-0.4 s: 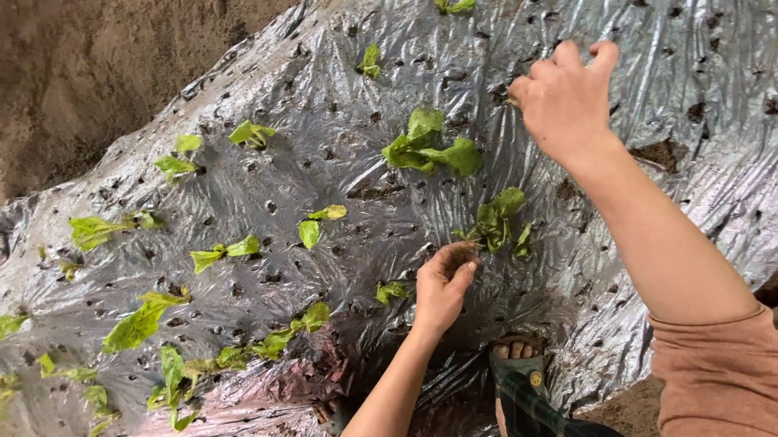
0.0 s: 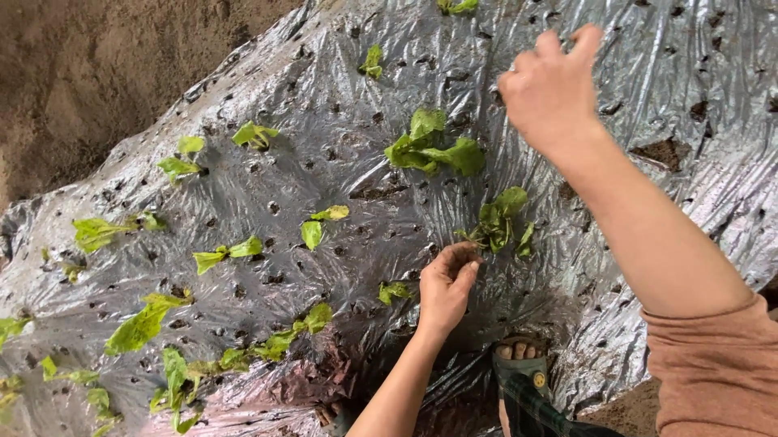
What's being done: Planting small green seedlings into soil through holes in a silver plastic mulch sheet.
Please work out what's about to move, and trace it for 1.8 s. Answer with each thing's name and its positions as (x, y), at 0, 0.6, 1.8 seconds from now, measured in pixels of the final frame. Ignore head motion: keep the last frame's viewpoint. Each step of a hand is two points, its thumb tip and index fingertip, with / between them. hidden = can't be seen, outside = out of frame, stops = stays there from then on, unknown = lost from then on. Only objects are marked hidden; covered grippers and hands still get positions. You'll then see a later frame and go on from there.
left hand: (474, 263)/(474, 248) (473, 266)/(476, 254) (298, 350)/(266, 309)
right hand: (521, 100)/(528, 101) (514, 93)/(520, 104) (295, 311)/(298, 300)

